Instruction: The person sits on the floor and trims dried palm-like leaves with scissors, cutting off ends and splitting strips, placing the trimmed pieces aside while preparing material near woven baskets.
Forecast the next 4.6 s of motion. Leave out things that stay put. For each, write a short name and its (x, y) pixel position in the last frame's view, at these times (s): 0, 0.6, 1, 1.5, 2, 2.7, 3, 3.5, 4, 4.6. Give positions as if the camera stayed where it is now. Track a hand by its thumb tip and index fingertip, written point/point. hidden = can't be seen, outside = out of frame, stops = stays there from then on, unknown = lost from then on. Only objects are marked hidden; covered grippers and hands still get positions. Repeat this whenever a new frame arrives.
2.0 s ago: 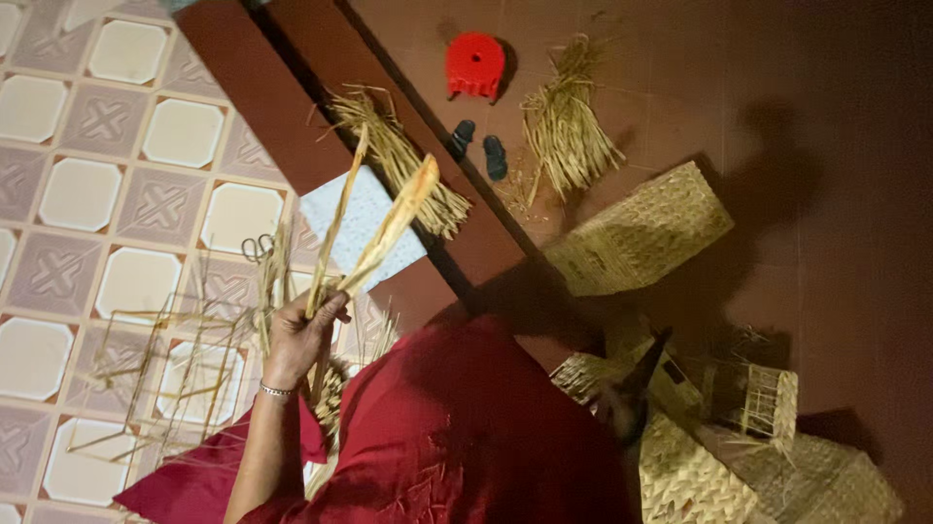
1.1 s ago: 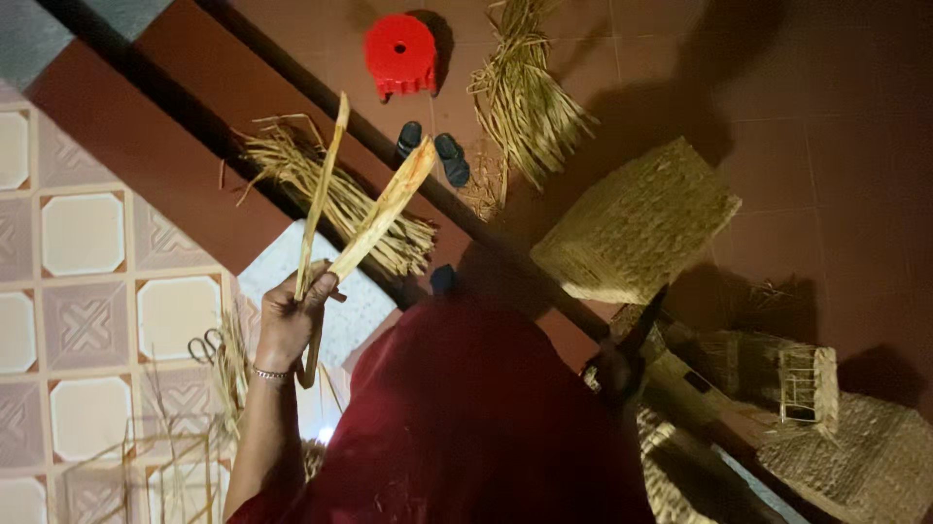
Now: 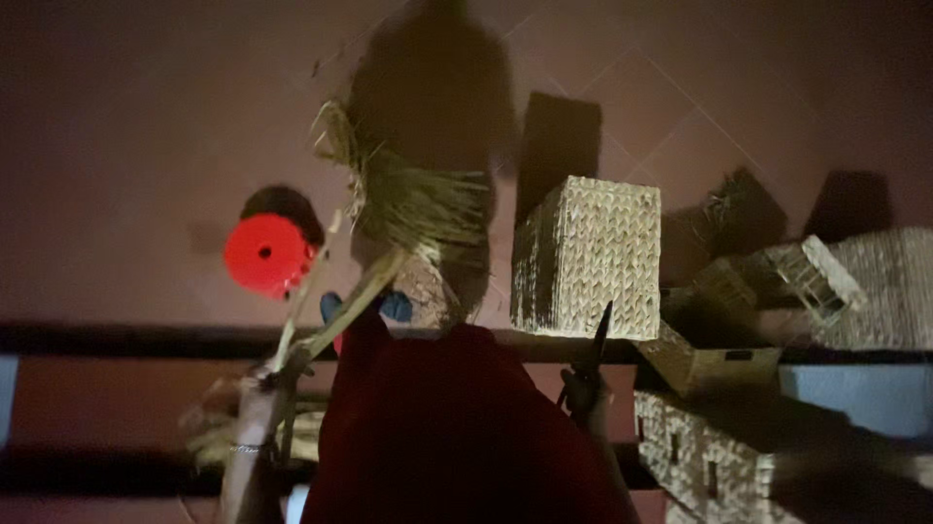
large black scissors: (592, 364) (480, 276) (487, 235) (464, 292) (373, 391) (313, 433) (287, 466) (247, 450) (269, 414) (223, 351)
pair of long dried leaf strips: (313, 332) (304, 209) (396, 217) (401, 249) (348, 255) (336, 303) (339, 333) (302, 363) (333, 346) (327, 452)
left hand: (304, 356)/(308, 344) (282, 227)/(296, 224) (360, 218)/(370, 220) (374, 217)/(378, 229) (342, 109)/(345, 123) (385, 193)/(375, 198) (402, 228)/(385, 230) (333, 332)/(360, 337) (323, 337)/(329, 331) (296, 458)/(293, 458)
right hand: (566, 361)/(570, 361) (457, 267)/(461, 259) (455, 248)/(455, 244) (436, 284)/(428, 282) (361, 367)/(374, 369) (313, 406)/(328, 420) (295, 437)/(307, 456) (261, 418)/(265, 441) (281, 379)/(283, 402) (225, 343)/(224, 338)

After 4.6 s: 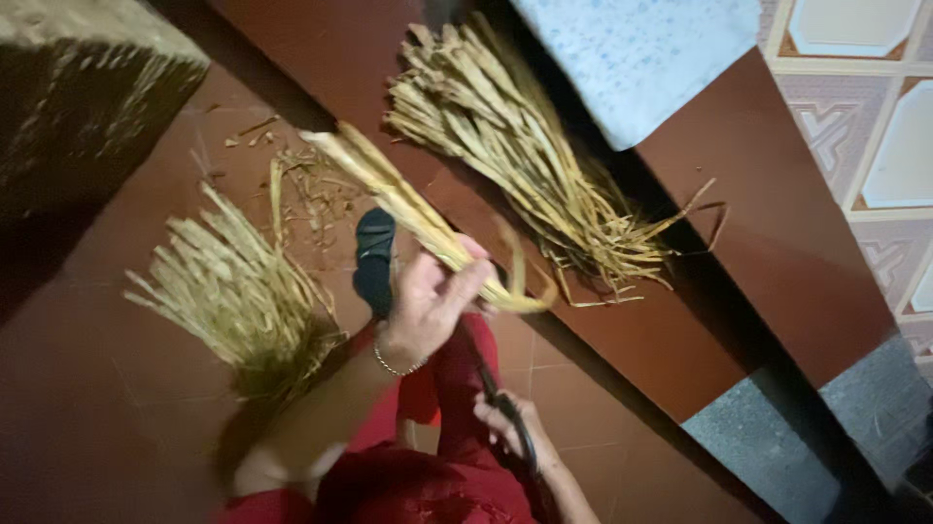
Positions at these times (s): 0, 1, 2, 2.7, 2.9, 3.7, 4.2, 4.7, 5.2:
large black scissors: (491, 390) (497, 278) (406, 253) (405, 240) (408, 236) (402, 213) (312, 190) (309, 208) (307, 214)
pair of long dried leaf strips: (430, 230) (492, 136) hidden hidden hidden hidden hidden hidden hidden
small bunch of dried leaf strips: hidden hidden hidden (257, 231) (250, 223) (200, 206) (246, 251) (287, 253) (290, 259)
left hand: (474, 267)/(486, 262) (364, 168)/(370, 169) (286, 232)/(283, 231) (251, 207)/(239, 214) (236, 195)/(230, 198) (185, 174)/(176, 169) (246, 234)/(250, 217) (273, 213)/(278, 206) (282, 218)/(288, 210)
right hand: (478, 401)/(479, 399) (474, 273)/(485, 294) (400, 253)/(405, 259) (416, 258)/(414, 236) (419, 255)/(415, 232) (395, 228)/(393, 204) (283, 214)/(278, 176) (273, 235)/(268, 191) (281, 241)/(281, 215)

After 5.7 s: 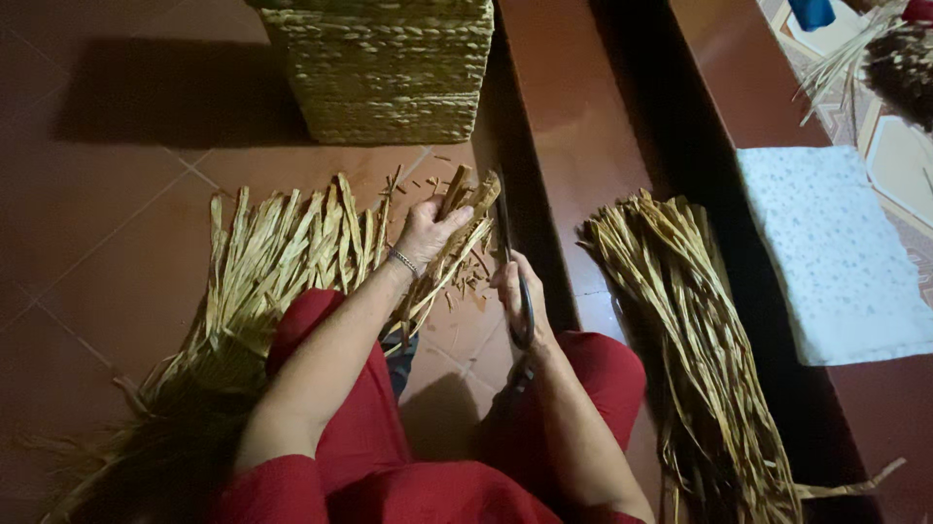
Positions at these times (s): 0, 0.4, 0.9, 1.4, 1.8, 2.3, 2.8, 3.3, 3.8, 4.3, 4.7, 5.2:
large black scissors: (512, 265) (510, 263) (520, 262) (544, 251) (567, 253) (528, 263) (514, 266) (513, 268) (516, 265) (531, 261) (520, 271) (507, 274)
small bunch of dried leaf strips: (442, 255) (444, 258) (447, 259) (452, 277) (463, 288) (447, 266) stops
left hand: (475, 206)/(474, 208) (481, 216)/(480, 220) (485, 215)/(484, 217) (504, 242)/(500, 214) (519, 263)/(520, 248) (493, 217)/(491, 221) (493, 219)/(491, 219) (494, 221)/(495, 234) (493, 225)/(492, 235) (483, 204)/(490, 204) (486, 220)/(485, 207) (484, 227)/(484, 225)
right hand: (507, 255)/(495, 245) (507, 262)/(499, 250) (515, 258)/(499, 266) (503, 263)/(526, 244) (527, 256)/(552, 236) (522, 255)/(508, 255) (515, 266)/(499, 260) (509, 267)/(496, 270) (517, 264)/(501, 263) (519, 264)/(512, 276) (524, 268)/(496, 260) (510, 273)/(499, 259)

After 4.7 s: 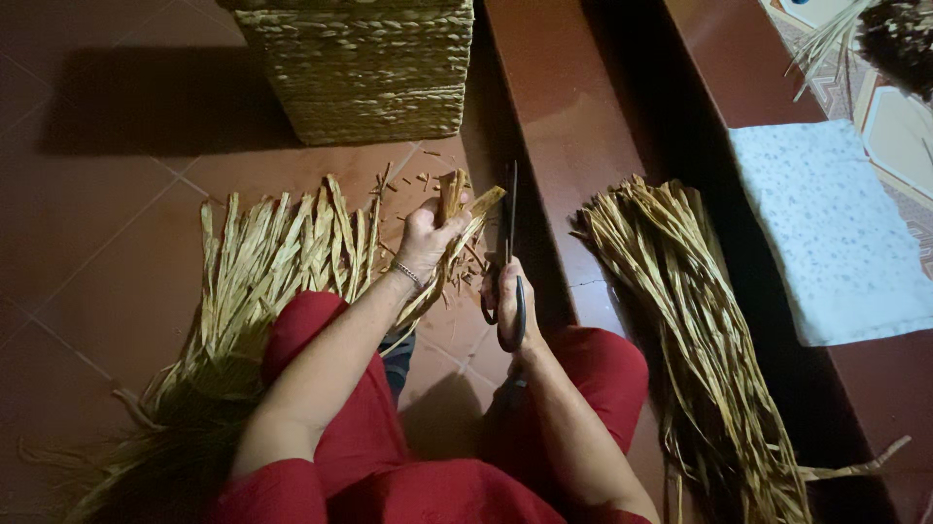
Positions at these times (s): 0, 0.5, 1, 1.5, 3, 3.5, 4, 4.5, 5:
large black scissors: (509, 262) (497, 266) (497, 264) (516, 259) (567, 261) (537, 251) (536, 247) (512, 261) (501, 267)
small bunch of dried leaf strips: (440, 259) (440, 262) (439, 263) (437, 258) (436, 263) (455, 320) (448, 249) (438, 254) (439, 260)
left hand: (472, 212)/(470, 199) (471, 219)/(471, 217) (475, 215)/(475, 213) (460, 202)/(464, 206) (463, 251)/(481, 237) (482, 334)/(502, 333) (475, 214)/(459, 205) (464, 207)/(464, 215) (466, 214)/(464, 218)
right hand: (512, 259)/(484, 252) (499, 265)/(489, 251) (499, 267)/(486, 254) (522, 255)/(498, 267) (540, 249)/(553, 242) (502, 258)/(517, 240) (491, 273)/(510, 244) (508, 269)/(501, 258) (497, 278)/(500, 256)

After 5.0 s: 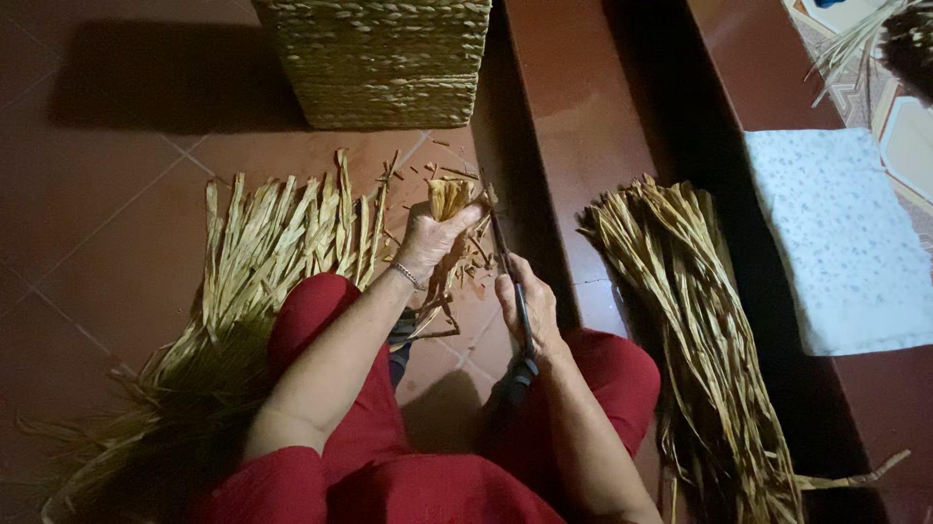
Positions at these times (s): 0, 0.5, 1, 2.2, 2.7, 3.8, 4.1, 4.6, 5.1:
large black scissors: (507, 265) (505, 269) (511, 264) (548, 248) (551, 249) (640, 257) (668, 268) (684, 283) (596, 281)
small bunch of dried leaf strips: (445, 255) (445, 255) (453, 260) (480, 272) (498, 274) (498, 242) (481, 227) (468, 223) (413, 295)
left hand: (475, 209)/(472, 214) (474, 210)/(474, 220) (484, 226)/(486, 226) (505, 262)/(511, 226) (505, 280)/(537, 234) (394, 156)/(408, 163) (339, 131)/(353, 136) (287, 115)/(299, 122) (410, 144)/(411, 152)
right hand: (503, 276)/(507, 254) (502, 276)/(503, 269) (511, 270)/(508, 263) (499, 267)/(528, 240) (510, 270)/(538, 237) (603, 267)/(619, 244) (637, 275)/(656, 253) (650, 283)/(667, 271) (566, 289)/(581, 272)

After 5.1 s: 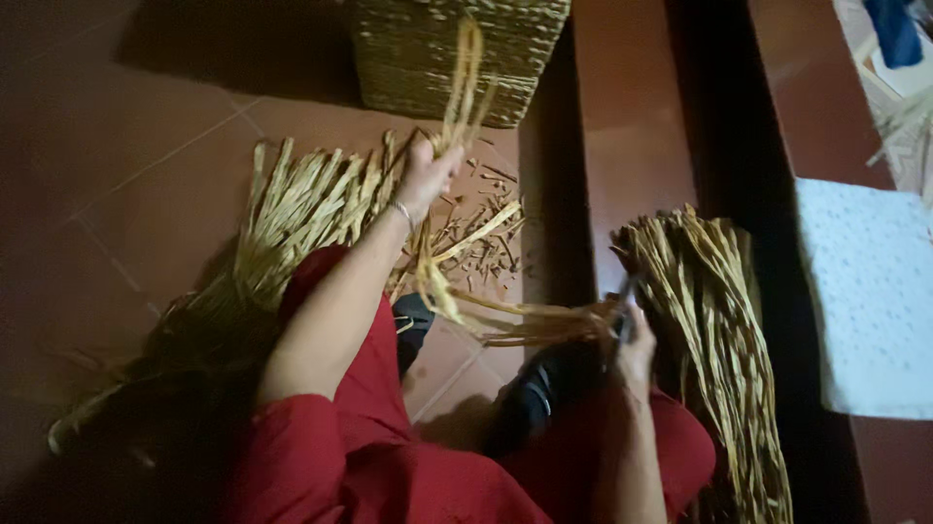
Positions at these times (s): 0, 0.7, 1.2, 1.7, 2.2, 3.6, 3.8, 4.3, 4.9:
large black scissors: (624, 309) (554, 304) (566, 304) (576, 305) (593, 311) (574, 310) (547, 312) (533, 323) (543, 306)
small bunch of dried leaf strips: (442, 291) (443, 293) (436, 294) (435, 274) (428, 272) (423, 282) (415, 287) (394, 270) (398, 271)
left hand: (465, 143)/(464, 152) (516, 230)/(512, 237) (511, 220)/(505, 233) (477, 239)/(466, 252) (465, 244)/(455, 254) (483, 236)/(493, 246) (479, 262)/(461, 276) (445, 225)/(453, 225) (455, 237)/(468, 226)
right hand: (593, 311)/(610, 297) (557, 309)/(552, 293) (570, 307)/(548, 316) (609, 316)/(547, 296) (610, 315)/(570, 305) (582, 313)/(558, 324) (554, 311)/(530, 316) (532, 311)/(520, 329) (563, 305)/(523, 300)

